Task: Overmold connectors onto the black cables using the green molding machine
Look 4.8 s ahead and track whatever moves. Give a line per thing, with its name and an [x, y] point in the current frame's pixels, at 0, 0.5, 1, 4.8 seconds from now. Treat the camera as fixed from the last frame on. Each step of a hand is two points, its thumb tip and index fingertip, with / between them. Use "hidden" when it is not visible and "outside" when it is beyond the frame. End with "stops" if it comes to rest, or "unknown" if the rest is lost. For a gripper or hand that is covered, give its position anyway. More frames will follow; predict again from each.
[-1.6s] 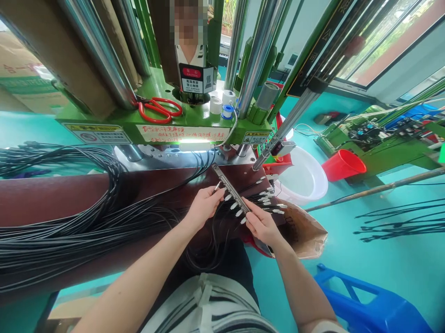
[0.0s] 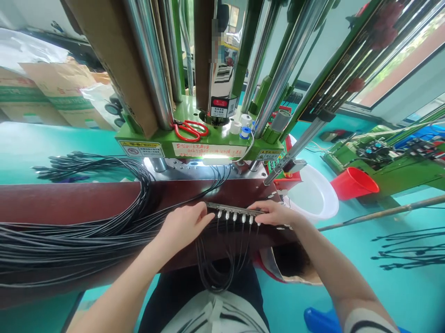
metal fixture bar loaded with black cables: [234, 211] [224, 195] stops
bunch of black cables with overmolded ends: [215, 183] [215, 183] [215, 183] [228, 178]
left hand: [212, 215]/[203, 220] [192, 188]/[185, 194] [195, 188]/[190, 193] [229, 161]/[236, 164]
right hand: [256, 219]/[247, 213] [239, 191]/[234, 190] [240, 184]/[237, 186] [230, 140]/[228, 147]

